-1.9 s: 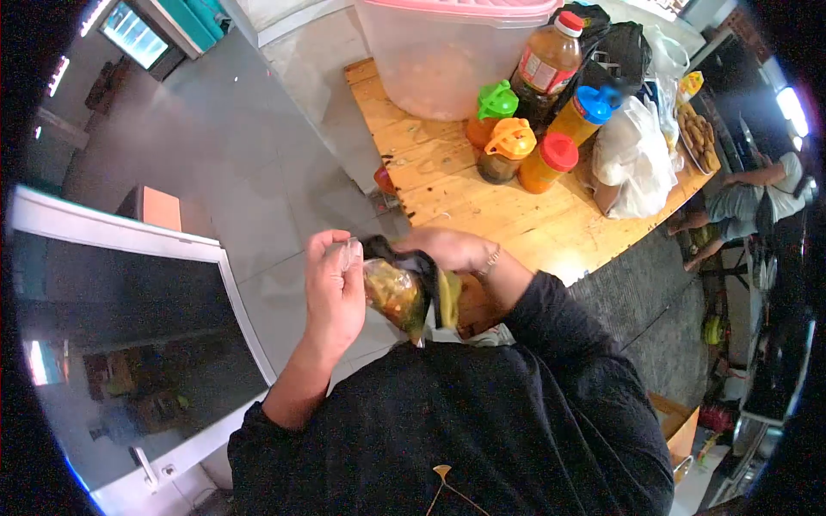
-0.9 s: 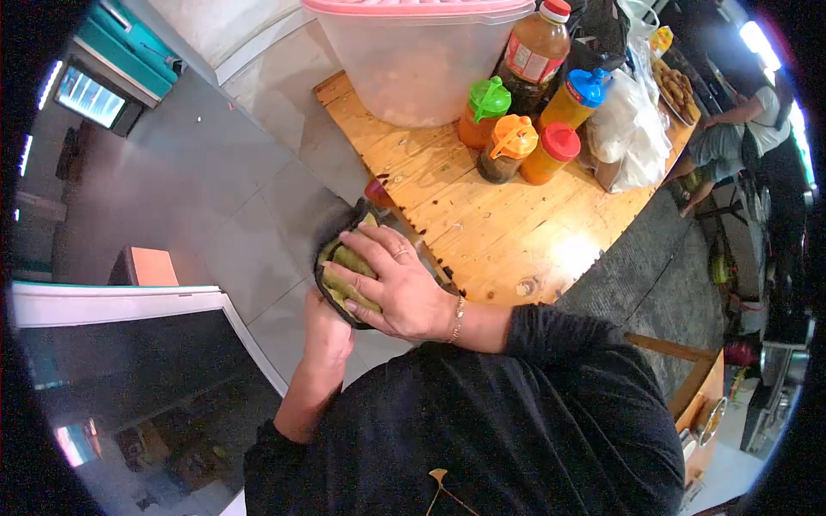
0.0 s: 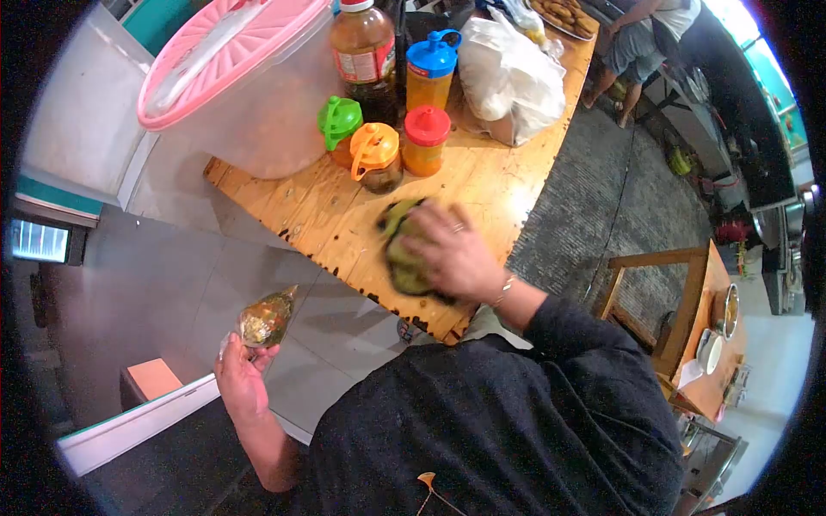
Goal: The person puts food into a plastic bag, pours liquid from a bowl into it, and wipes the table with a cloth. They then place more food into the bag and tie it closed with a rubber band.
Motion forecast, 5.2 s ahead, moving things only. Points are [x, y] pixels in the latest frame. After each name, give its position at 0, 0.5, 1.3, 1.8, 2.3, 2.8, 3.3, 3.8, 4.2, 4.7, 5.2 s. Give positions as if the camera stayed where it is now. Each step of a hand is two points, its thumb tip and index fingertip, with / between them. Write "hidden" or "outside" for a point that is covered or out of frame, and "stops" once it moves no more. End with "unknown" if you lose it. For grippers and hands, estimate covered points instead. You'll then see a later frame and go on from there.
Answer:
small clear bag of vegetable soup: [266, 319] [313, 323] [393, 373] [442, 335] [526, 262] [547, 260] [569, 169] [569, 189] [566, 164] [571, 165] [569, 178]
green cloth with black trim: [408, 248] [544, 186] [491, 196] [502, 181] [512, 166] [506, 153] stops
left hand: [229, 335]/[248, 333] [271, 344]/[284, 336] [368, 414]/[376, 399] [425, 379]/[428, 367] [527, 300]/[522, 289] [560, 293]/[550, 287] [595, 183]/[582, 184] [596, 205]/[585, 210] [591, 173]/[584, 180] [594, 173]/[589, 178] [595, 191]/[586, 195]
right hand: [426, 272]/[408, 240] [553, 184]/[549, 173] [516, 223]/[501, 199] [530, 191]/[513, 188] [538, 185]/[521, 175] [582, 170]/[568, 168] outside outside outside outside outside

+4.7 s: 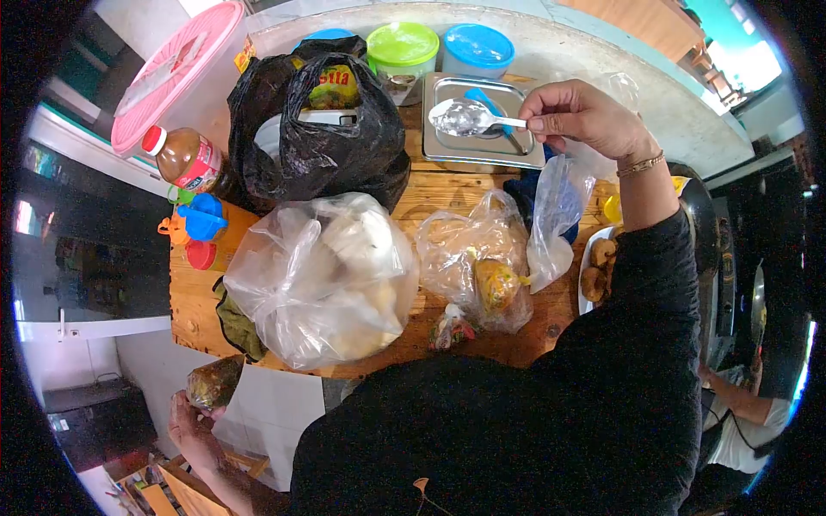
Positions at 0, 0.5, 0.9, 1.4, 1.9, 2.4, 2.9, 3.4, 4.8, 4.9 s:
small clear bag of vegetable soup: [213, 383] [216, 385] [217, 384] [216, 386] [216, 387] [221, 400] [225, 414] [223, 411] [217, 469] [215, 481]
left hand: [178, 394]/[190, 395] [180, 398]/[190, 396] [184, 400]/[195, 397] [183, 402]/[190, 395] [182, 405]/[188, 396] [190, 416]/[195, 408] [191, 430]/[201, 423] [192, 427]/[195, 417] [208, 470]/[217, 468] [206, 480]/[213, 477]
right hand: [531, 127]/[525, 130] [511, 138]/[515, 136] [505, 149]/[516, 138] [505, 171]/[520, 156] [537, 318]/[533, 304] [544, 303]/[542, 285] [544, 252]/[544, 239] [443, 323]/[443, 298] [220, 487]/[202, 472] [219, 492]/[195, 479]

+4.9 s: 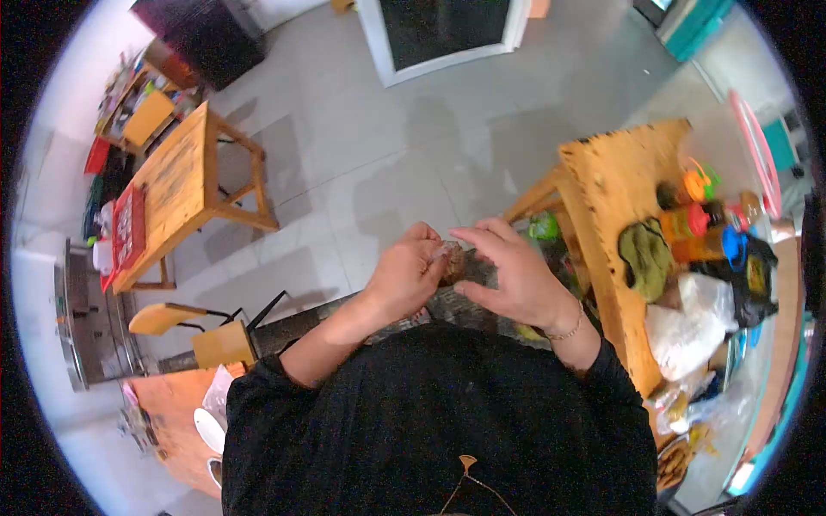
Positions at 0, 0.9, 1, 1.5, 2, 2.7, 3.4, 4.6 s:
small clear bag of vegetable soup: [450, 263] [307, 104] [295, 100] [236, 71] [228, 24] [197, 27] [175, 43] [127, 83]
left hand: [446, 247]/[440, 253] [274, 97]/[276, 107] [268, 86]/[271, 96] [220, 62]/[222, 69] [222, 26]/[224, 31] [200, 29]/[205, 26] [176, 49]/[177, 46] [124, 87]/[124, 85]
right hand: [466, 289]/[460, 233] [330, 96]/[325, 116] [318, 89]/[317, 108] [246, 70]/[245, 70] [227, 27]/[225, 25] [198, 24]/[199, 23] [176, 38]/[173, 39] [130, 79]/[128, 86]

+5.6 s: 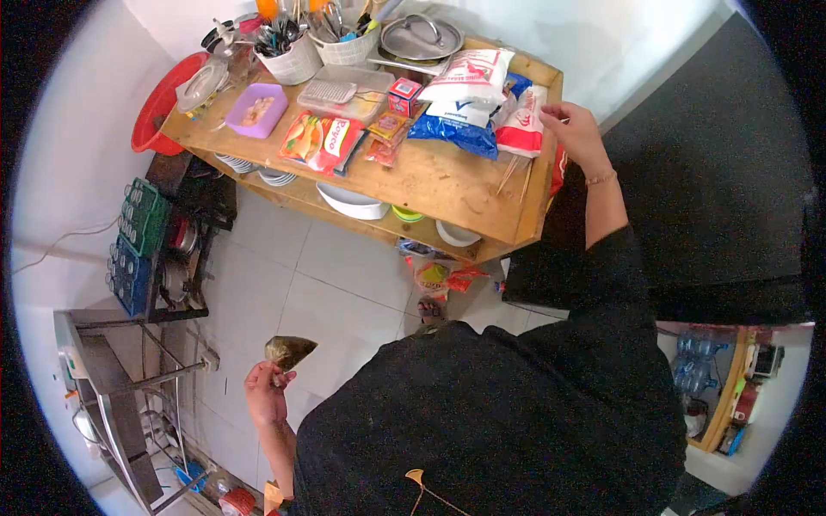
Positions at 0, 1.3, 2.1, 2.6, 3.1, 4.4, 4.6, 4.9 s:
small clear bag of vegetable soup: [289, 351] [278, 340] [201, 273] [222, 211] [211, 175] [170, 180] [164, 175] [168, 172]
empty clear plastic bag: hidden hidden hidden hidden hidden [255, 119] [191, 131] [168, 175]
left hand: [267, 362]/[274, 369] [259, 361]/[265, 363] [184, 281]/[186, 285] [198, 215]/[199, 220] [190, 179]/[192, 185] [161, 187]/[161, 193] [158, 183]/[157, 189] [163, 180]/[163, 185]
right hand: [542, 114]/[544, 110] [518, 106]/[526, 100] [519, 115]/[529, 121] [511, 116]/[519, 117] [541, 102]/[537, 108] [265, 73]/[274, 72] [187, 120]/[198, 126] [164, 181]/[173, 175]

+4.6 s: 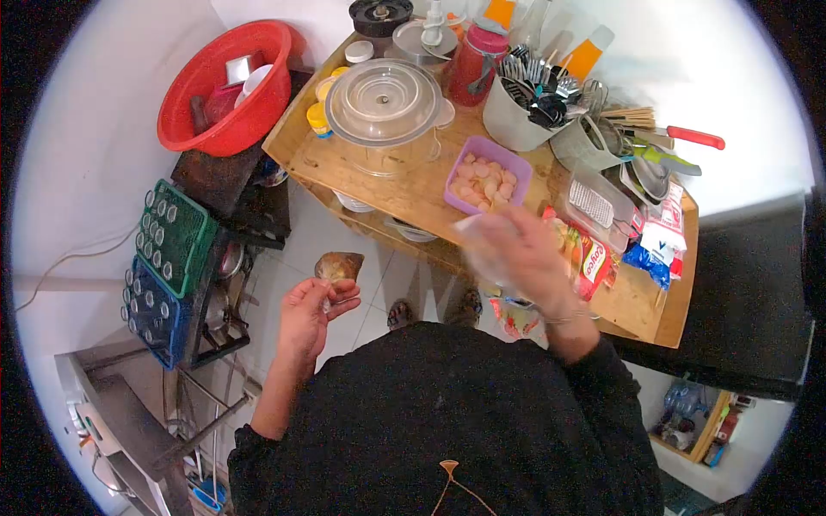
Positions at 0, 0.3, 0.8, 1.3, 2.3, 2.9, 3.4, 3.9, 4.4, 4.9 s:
small clear bag of vegetable soup: [338, 267] [333, 255] [335, 246] [399, 286] [585, 388] [623, 481] [604, 483] [589, 478] [545, 473] outside
empty clear plastic bag: [488, 248] [353, 271] [339, 286] [354, 249] [602, 333] [634, 474] [594, 487] [558, 486] [551, 504] outside
left hand: [325, 281]/[330, 294] [324, 268]/[328, 279] [313, 248]/[316, 258] [328, 249]/[327, 261] [590, 395]/[574, 412] [622, 476]/[612, 481] [607, 482]/[595, 484] [600, 461]/[595, 464] [551, 468]/[546, 463] [541, 515]/[542, 512]
right hand: [484, 225]/[481, 230] [347, 283]/[362, 271] [361, 299]/[368, 278] [393, 260]/[396, 263] [560, 407]/[579, 341] [628, 497]/[630, 463] [613, 486]/[598, 475] [571, 488]/[566, 477] [544, 513]/[546, 508] outside

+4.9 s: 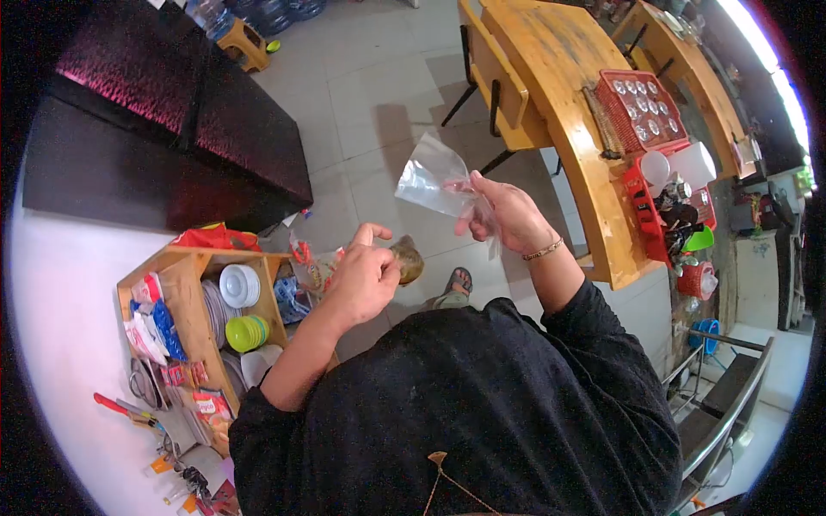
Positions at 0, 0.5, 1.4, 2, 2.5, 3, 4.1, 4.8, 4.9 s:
small clear bag of vegetable soup: [407, 261] [430, 183] [379, 12] outside outside outside outside outside outside
empty clear plastic bag: [441, 181] [472, 133] outside outside outside outside outside outside outside
left hand: [394, 267]/[386, 274] [414, 171]/[408, 180] [371, 9]/[365, 14] outside outside outside outside outside outside
right hand: [477, 174]/[450, 192] [496, 134]/[485, 138] outside outside outside outside outside outside outside

